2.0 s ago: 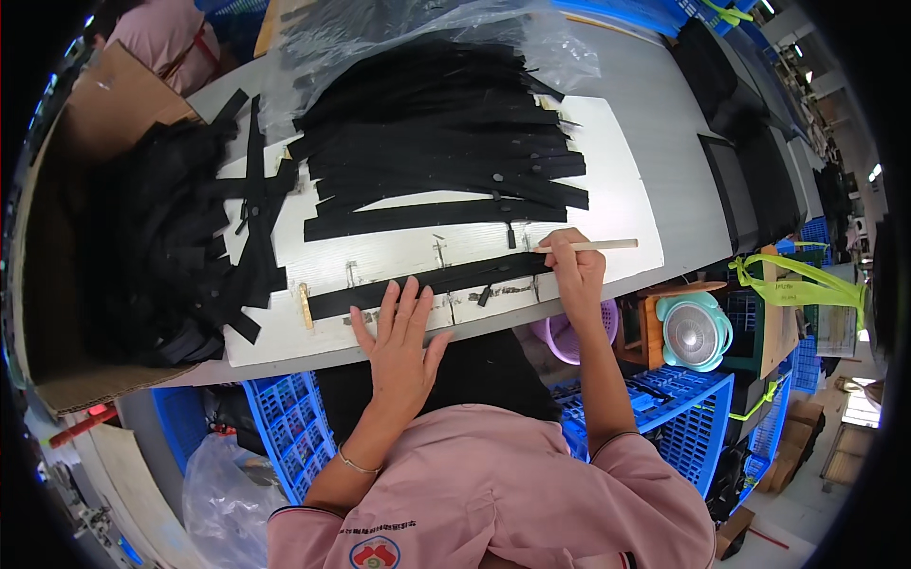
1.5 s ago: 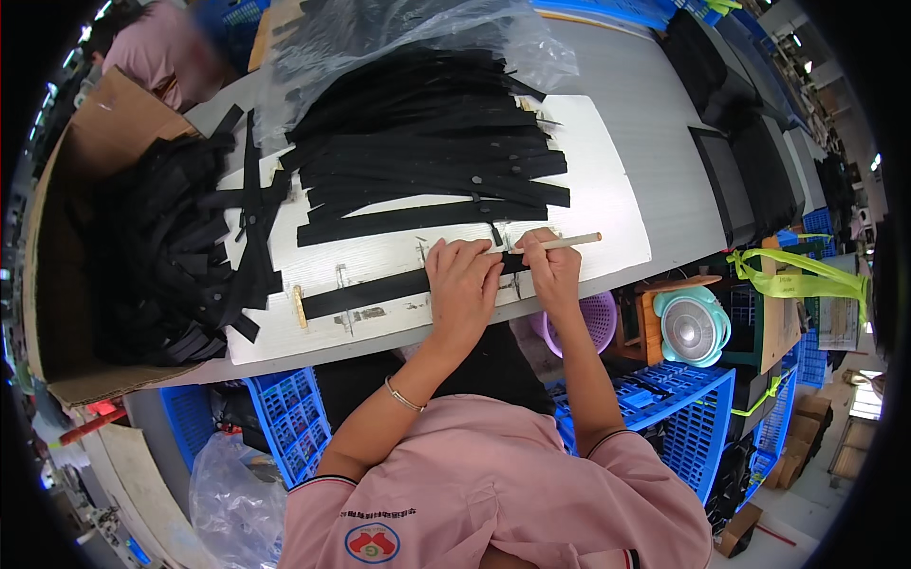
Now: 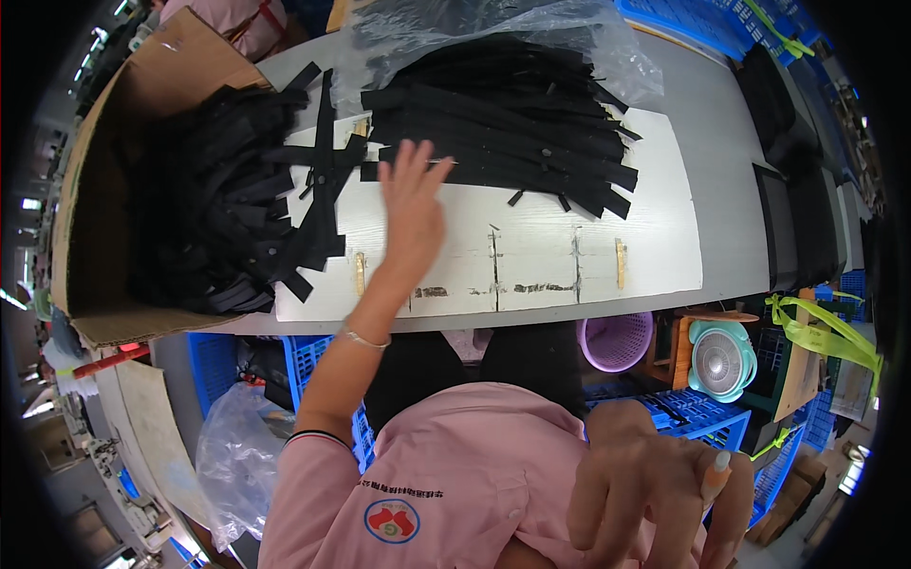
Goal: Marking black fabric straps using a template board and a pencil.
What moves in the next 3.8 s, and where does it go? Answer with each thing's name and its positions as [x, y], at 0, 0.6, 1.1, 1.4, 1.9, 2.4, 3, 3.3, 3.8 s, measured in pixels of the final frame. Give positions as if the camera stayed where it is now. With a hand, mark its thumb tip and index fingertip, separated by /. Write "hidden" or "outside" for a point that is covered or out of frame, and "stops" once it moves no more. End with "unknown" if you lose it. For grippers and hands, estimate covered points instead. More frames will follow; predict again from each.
white pencil: [715, 481] [654, 463] [563, 323] [587, 314] [600, 314] [539, 289] [472, 271] stops
black zipper strap: [323, 164] [322, 170] [484, 264] [492, 261] [493, 266] [489, 268] stops
left hand: [423, 198]/[449, 160] [323, 183]/[331, 160] [540, 286]/[527, 264] [523, 308]/[515, 259] [437, 317]/[401, 272] unknown
right hand: outside [605, 552]/[632, 506] [542, 314]/[568, 286] [563, 307]/[586, 273] [580, 302]/[595, 273] [504, 275]/[495, 256] [434, 266]/[431, 262] [433, 266]/[431, 262] [433, 280]/[436, 285]

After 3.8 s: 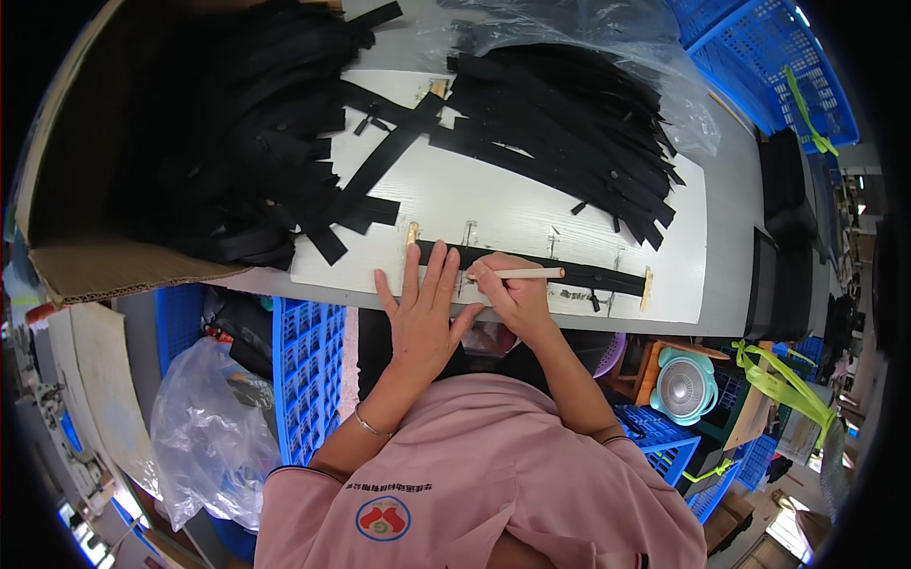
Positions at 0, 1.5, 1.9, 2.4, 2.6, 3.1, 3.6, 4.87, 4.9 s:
white pencil: [518, 273] [589, 280] [628, 294] [646, 286] [641, 285] [638, 285] [637, 299] [621, 299] [625, 307]
black zipper strap: [538, 267] [538, 269] [540, 270] [545, 272] [542, 271] [538, 269] [535, 269] [545, 202] [545, 202]
black zipper strap: [382, 158] [382, 158] [382, 158] [382, 158] [382, 158] [382, 158] [377, 162] [515, 284] [514, 287]
left hand: [476, 310]/[455, 254] [528, 282]/[533, 271] [524, 280]/[528, 271] [585, 286]/[590, 276] [593, 286]/[596, 277] [590, 285]/[595, 276] [428, 172]/[419, 146] [534, 275]/[546, 266] [541, 283]/[553, 275]
right hand: [480, 267]/[477, 271] [557, 266]/[554, 281] [597, 277]/[581, 288] [627, 268]/[613, 274] [623, 267]/[610, 272] [618, 274]/[609, 285] [615, 270]/[614, 267] [608, 275]/[617, 257] [608, 278]/[619, 260]

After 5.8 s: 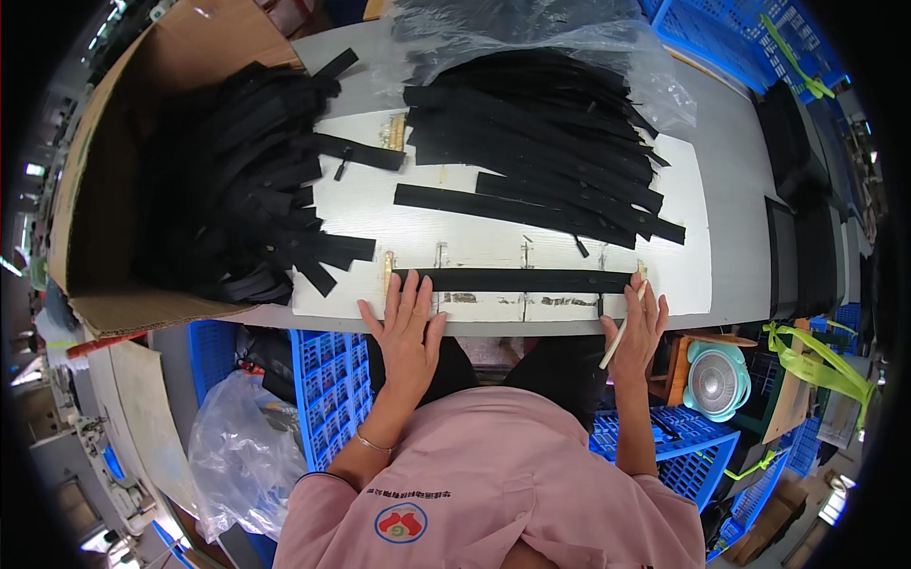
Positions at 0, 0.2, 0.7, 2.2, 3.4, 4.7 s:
white pencil: [622, 327] [626, 327] [518, 286] [583, 280] [569, 284] [643, 276]
left hand: [440, 316]/[426, 282] [442, 314]/[427, 278] [449, 313]/[433, 275] [448, 313]/[431, 278] [512, 322]/[509, 288] [583, 292]/[588, 276]
right hand: [602, 313]/[627, 289] [606, 310]/[629, 288] [484, 271]/[471, 261] [553, 265]/[538, 271] [537, 279]/[533, 290] [620, 265]/[604, 273]

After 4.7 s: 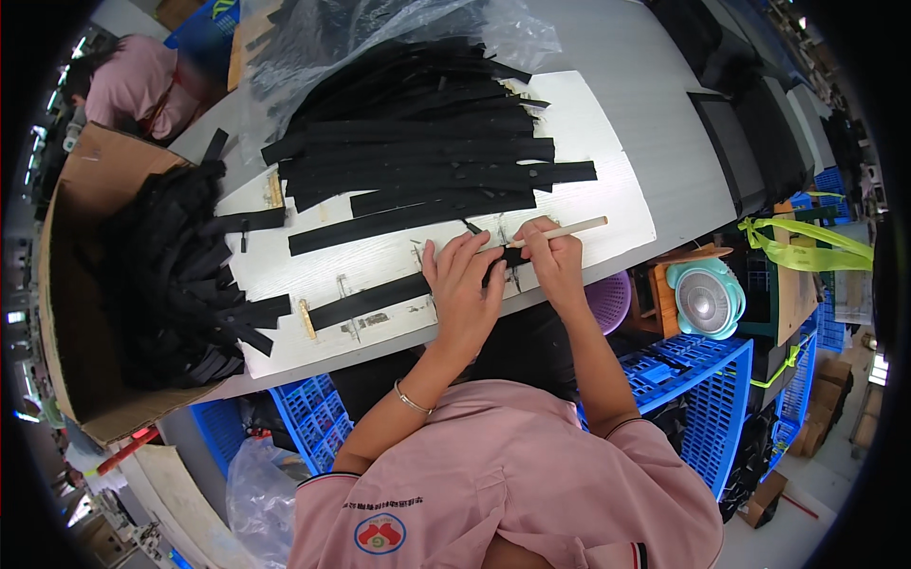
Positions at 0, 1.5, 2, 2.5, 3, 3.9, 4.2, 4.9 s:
white pencil: [561, 230] [569, 250] [574, 260] [575, 248] [566, 236] [551, 295] [558, 297] [420, 295]
black zipper strap: [431, 280] [409, 192] hidden hidden hidden hidden hidden hidden
black zipper strap: [236, 222] [236, 222] [236, 222] [236, 222] [258, 222] [429, 282] [429, 283] [419, 288]
stack of black zipper straps: [410, 138] [406, 127] [381, 63] [373, 63] stops
left hand: [500, 270]/[498, 254] [470, 182]/[457, 128] [393, 59]/[384, 23] [366, 121]/[355, 88] [260, 226]/[260, 215] [431, 321]/[413, 289] [378, 335]/[355, 305] [389, 330]/[360, 300]
right hand: [530, 229]/[519, 243] [536, 243]/[527, 258] [538, 250]/[532, 265] [542, 239]/[535, 255] [535, 226]/[524, 237] [539, 276]/[548, 248] [547, 273]/[552, 248] [380, 295]/[372, 292]

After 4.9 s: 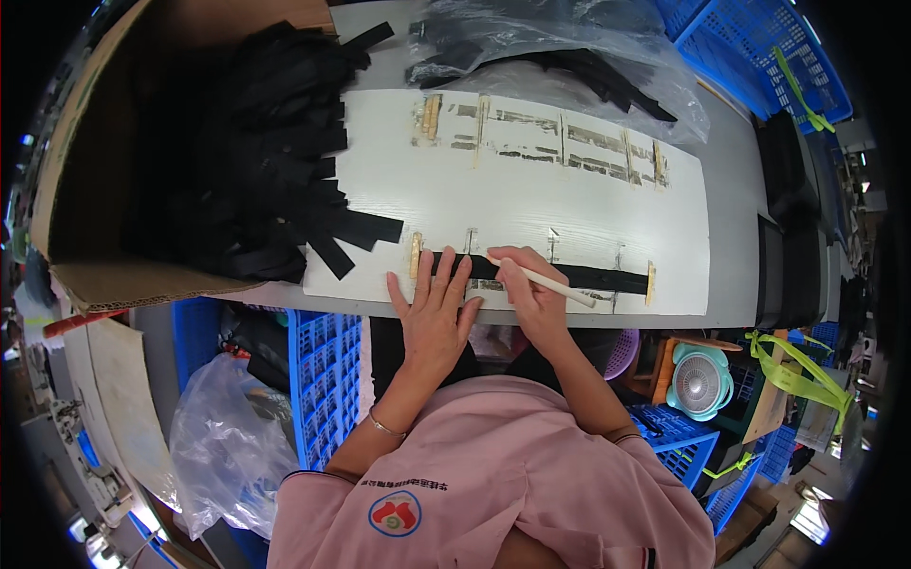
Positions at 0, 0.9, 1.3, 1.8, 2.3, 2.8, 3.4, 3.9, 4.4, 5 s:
white pencil: [542, 280] [523, 270] [527, 274] [599, 275] [593, 275] [587, 277] [655, 282] [643, 280] [643, 279] [663, 286]
black zipper strap: [541, 273] [539, 272] [538, 273] [536, 272] [536, 273] [537, 271] [539, 273] [535, 274] [532, 271] [544, 216]
left hand: [475, 300]/[464, 259] [477, 301]/[458, 257] [473, 301]/[455, 257] [473, 301]/[452, 257] [535, 291]/[539, 270] [532, 284]/[536, 274] [537, 285]/[547, 276] [596, 287]/[601, 279] [596, 285]/[601, 275] [583, 248]/[587, 223]
right hand: [504, 264]/[491, 257] [484, 266]/[476, 272] [487, 272]/[477, 282] [572, 259]/[557, 266] [562, 260]/[552, 265] [557, 267]/[554, 279] [635, 268]/[619, 273] [624, 265]/[612, 270] [621, 269]/[611, 281] [646, 270]/[628, 278]

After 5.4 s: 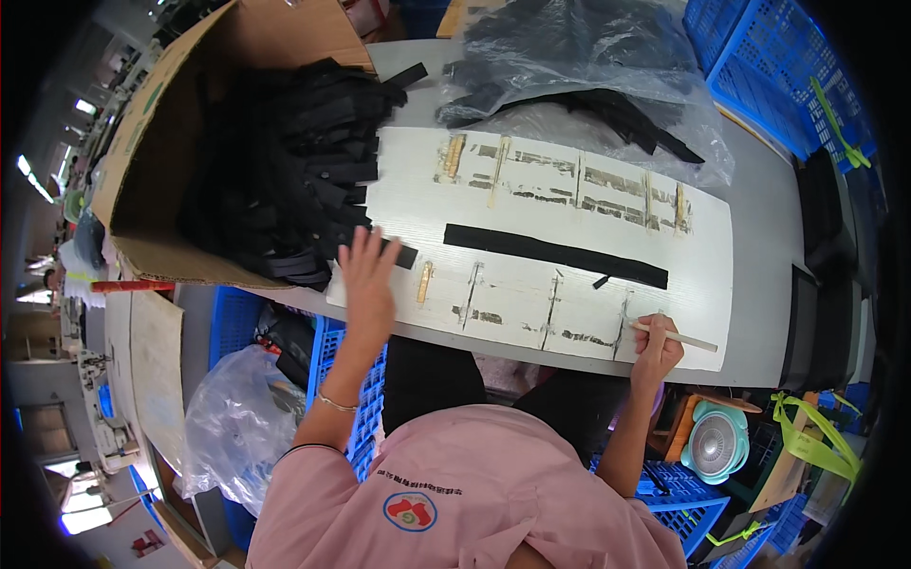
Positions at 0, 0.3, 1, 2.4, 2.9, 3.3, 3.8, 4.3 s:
white pencil: [675, 336] [672, 331] [659, 355] [643, 367] [532, 293] [526, 296] [523, 298] [603, 311]
black zipper strap: [379, 249] [367, 215] [473, 301] [534, 306] [520, 306] [513, 304] [517, 303] [521, 303]
left hand: [374, 279]/[396, 239] [372, 228]/[376, 209] [547, 319]/[556, 301] [466, 335]/[452, 292] [475, 335]/[462, 291] [475, 335]/[463, 293] unknown
right hand: [659, 317]/[641, 322] [655, 311]/[636, 317] [649, 319]/[650, 302] [643, 344]/[655, 319] [498, 281]/[490, 279] [493, 284]/[489, 283] [489, 291]/[485, 301] [578, 292]/[566, 299]

